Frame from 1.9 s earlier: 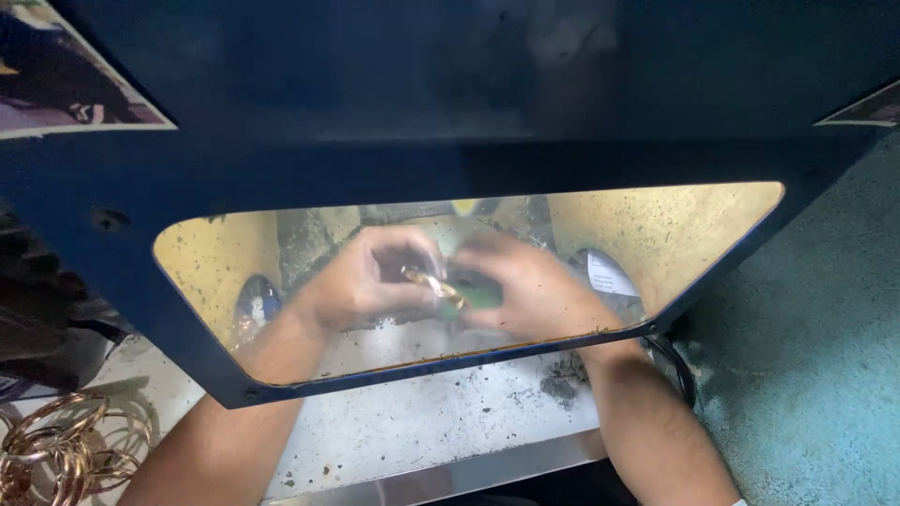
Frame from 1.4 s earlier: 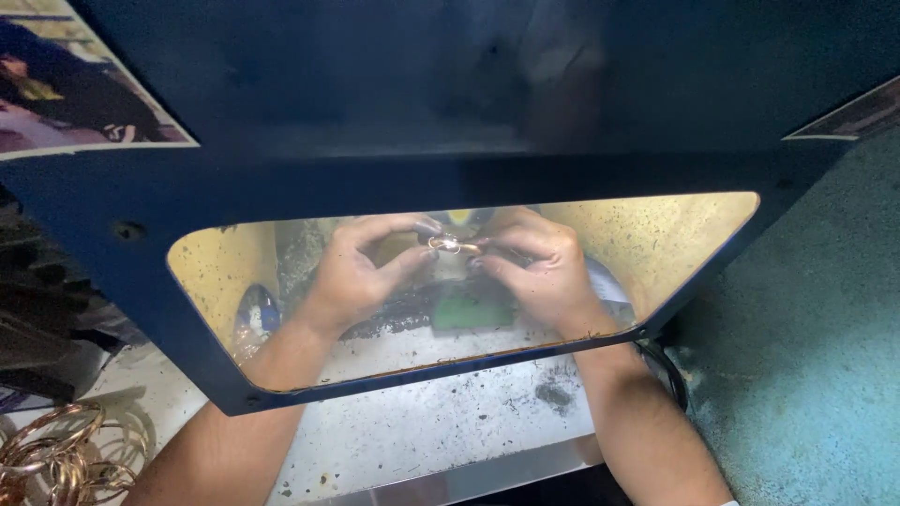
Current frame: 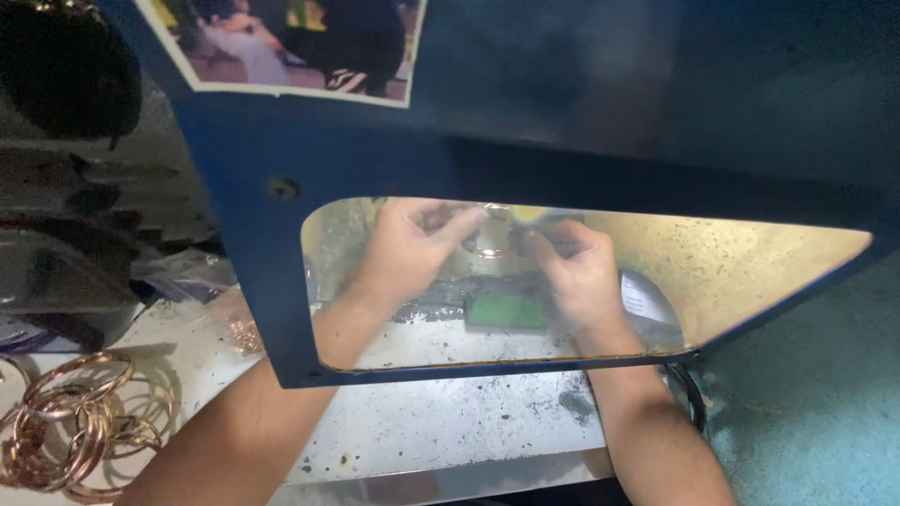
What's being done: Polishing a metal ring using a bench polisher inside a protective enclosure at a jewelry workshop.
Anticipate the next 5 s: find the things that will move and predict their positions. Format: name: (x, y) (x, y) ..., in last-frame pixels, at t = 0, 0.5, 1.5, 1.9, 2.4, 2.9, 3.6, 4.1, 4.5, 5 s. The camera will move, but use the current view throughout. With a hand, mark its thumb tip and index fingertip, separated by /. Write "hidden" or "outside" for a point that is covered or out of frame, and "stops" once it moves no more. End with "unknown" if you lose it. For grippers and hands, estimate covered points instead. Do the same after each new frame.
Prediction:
rose-gold metal bangle ring: (489, 232) (517, 231) (502, 236) (496, 231) (521, 231) (501, 239) (497, 238) (510, 229) (495, 239) (498, 232)
left hand: (481, 222)/(482, 210) (503, 236)/(512, 220) (498, 220)/(501, 216) (492, 222)/(496, 217) (499, 241)/(500, 226) (488, 224)/(494, 214) (480, 216)/(488, 204) (490, 235)/(498, 220) (481, 215)/(489, 205) (485, 223)/(493, 207)
right hand: (516, 234)/(514, 240) (540, 237)/(536, 232) (525, 226)/(523, 241) (517, 233)/(516, 244) (552, 236)/(547, 233) (523, 229)/(516, 237) (520, 229)/(516, 242) (536, 237)/(531, 236) (516, 234)/(509, 239) (526, 240)/(521, 242)

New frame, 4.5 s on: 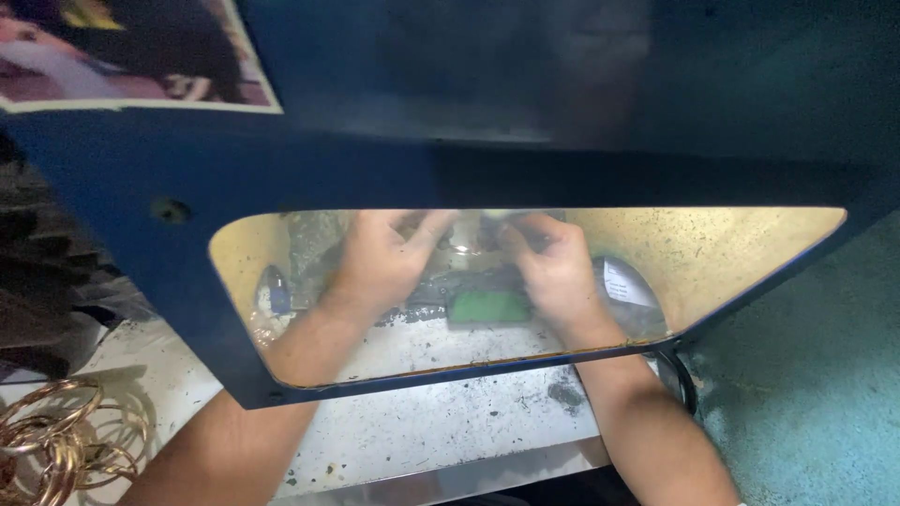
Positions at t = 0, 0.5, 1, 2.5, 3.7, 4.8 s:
rose-gold metal bangle ring: (468, 233) (469, 226) (503, 230) (465, 235) (481, 239) (492, 235)
left hand: (450, 209)/(458, 199) (453, 218)/(461, 201) (486, 239)/(495, 220) (458, 202)/(468, 192) (464, 247)/(476, 227) (472, 242)/(487, 221)
right hand: (490, 226)/(483, 232) (500, 232)/(495, 235) (552, 212)/(531, 203) (470, 226)/(472, 235) (504, 240)/(501, 231) (512, 228)/(513, 230)

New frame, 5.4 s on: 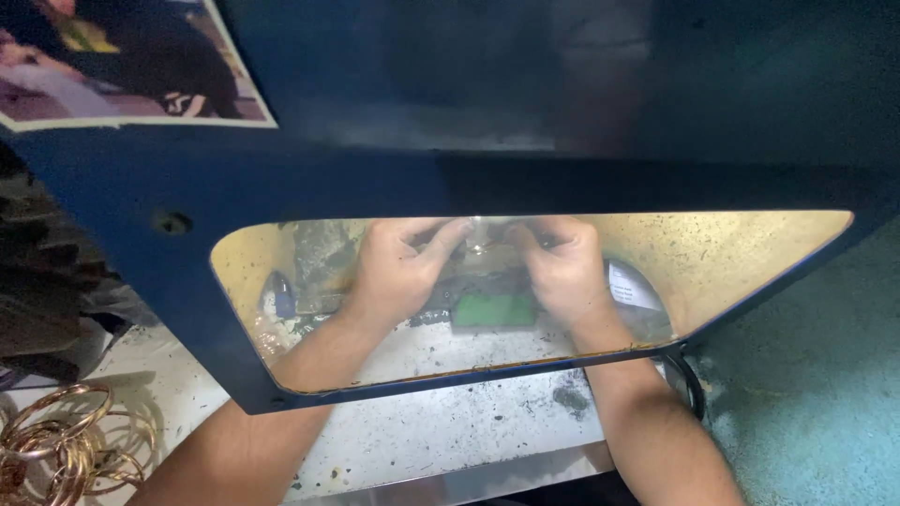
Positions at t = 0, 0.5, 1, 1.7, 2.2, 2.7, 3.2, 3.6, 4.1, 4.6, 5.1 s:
rose-gold metal bangle ring: (480, 236) (475, 235) (491, 255) (490, 244) (484, 241) (488, 241) (493, 240) (499, 253) (492, 246) (481, 236) (489, 241)
left hand: (464, 233)/(475, 222) (457, 223)/(466, 220) (476, 261)/(485, 242) (471, 235)/(477, 226) (469, 233)/(473, 222) (475, 235)/(479, 220) (474, 231)/(488, 219) (481, 262)/(498, 244) (481, 255)/(486, 238) (471, 245)/(471, 229) (467, 251)/(470, 227)
right hand: (509, 229)/(495, 222) (502, 228)/(496, 237) (508, 250)/(505, 243) (509, 228)/(496, 227) (508, 228)/(495, 226) (511, 230)/(501, 228) (514, 224)/(506, 223) (518, 256)/(514, 247) (514, 251)/(518, 236) (504, 238)/(505, 230) (513, 253)/(518, 234)

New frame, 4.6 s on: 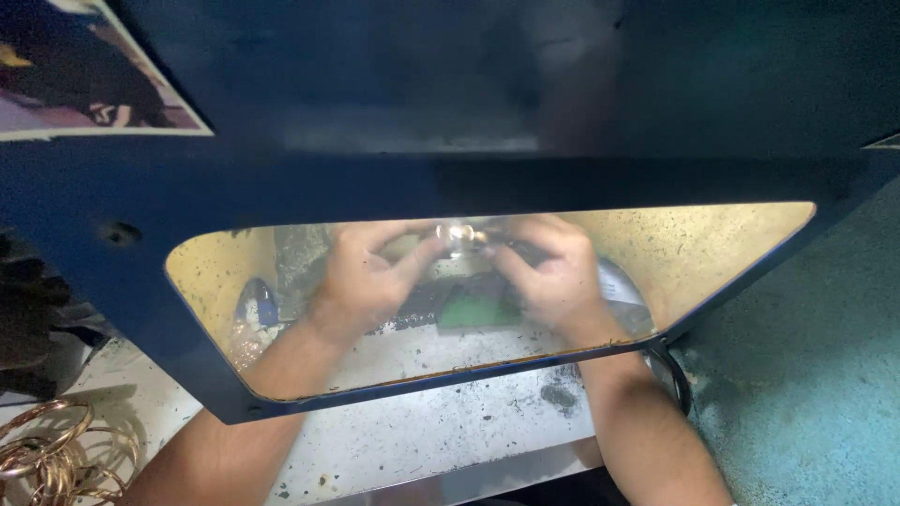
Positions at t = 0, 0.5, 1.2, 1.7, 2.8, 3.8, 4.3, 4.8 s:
left hand: (452, 245)/(453, 229) (449, 251)/(452, 228) (443, 232)/(450, 221) (444, 230)/(447, 222) (446, 222)/(454, 211) (452, 238)/(467, 220) (437, 224)/(456, 220) (430, 219)/(450, 213)
right hand: (486, 238)/(487, 230) (496, 253)/(501, 233) (484, 237)/(476, 219) (481, 235)/(475, 231) (486, 230)/(475, 230) (503, 227)/(496, 218) (489, 234)/(482, 219) (479, 224)/(472, 237)

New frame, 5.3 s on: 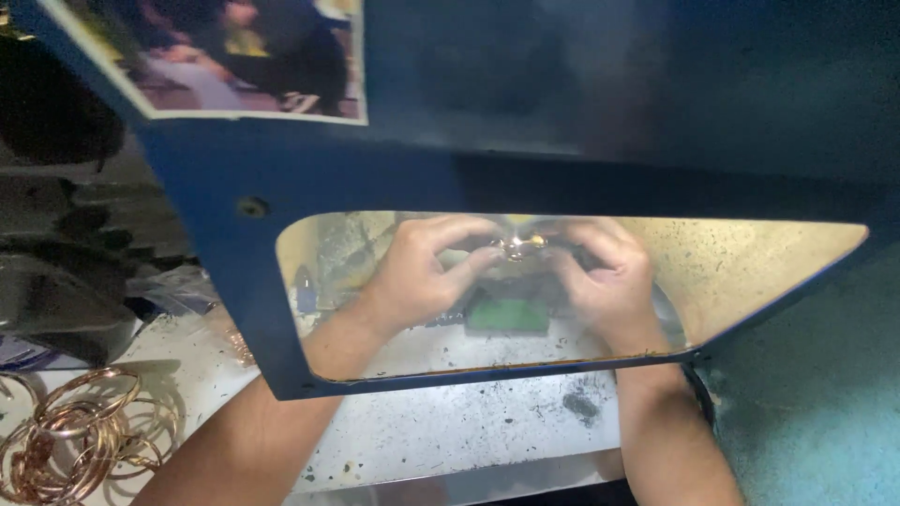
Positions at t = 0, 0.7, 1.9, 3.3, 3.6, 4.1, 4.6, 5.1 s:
rose-gold metal bangle ring: (517, 246) (506, 238) (496, 238) (489, 240) (489, 237) (490, 252) (494, 245) (493, 243)
left hand: (500, 248)/(511, 232) (490, 231)/(499, 216) (472, 232)/(490, 217) (484, 247)/(496, 243) (488, 266)/(500, 257) (451, 244)/(479, 241) (486, 243)/(496, 238) (482, 233)/(501, 231)
right hand: (539, 241)/(541, 236) (538, 232)/(532, 223) (516, 239)/(515, 245) (493, 246)/(505, 244) (500, 247)/(508, 243) (507, 265)/(510, 250) (492, 251)/(494, 238) (494, 237)/(489, 235)

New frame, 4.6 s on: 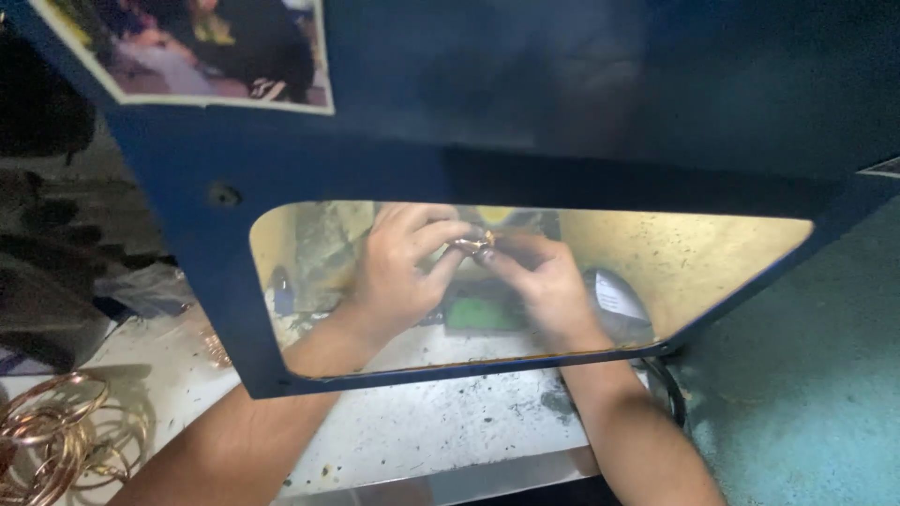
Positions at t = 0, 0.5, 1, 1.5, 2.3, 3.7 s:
rose-gold metal bangle ring: (472, 245) (472, 242) (469, 236) (468, 239) (480, 248) (496, 263)
left hand: (465, 243)/(475, 237) (462, 233)/(479, 230) (452, 228)/(475, 224) (453, 229)/(475, 226) (468, 238)/(489, 239) (482, 266)/(485, 258)
right hand: (471, 250)/(473, 238) (473, 237)/(468, 235) (469, 227)/(458, 241) (469, 231)/(463, 236) (482, 240)/(483, 236) (511, 262)/(508, 252)

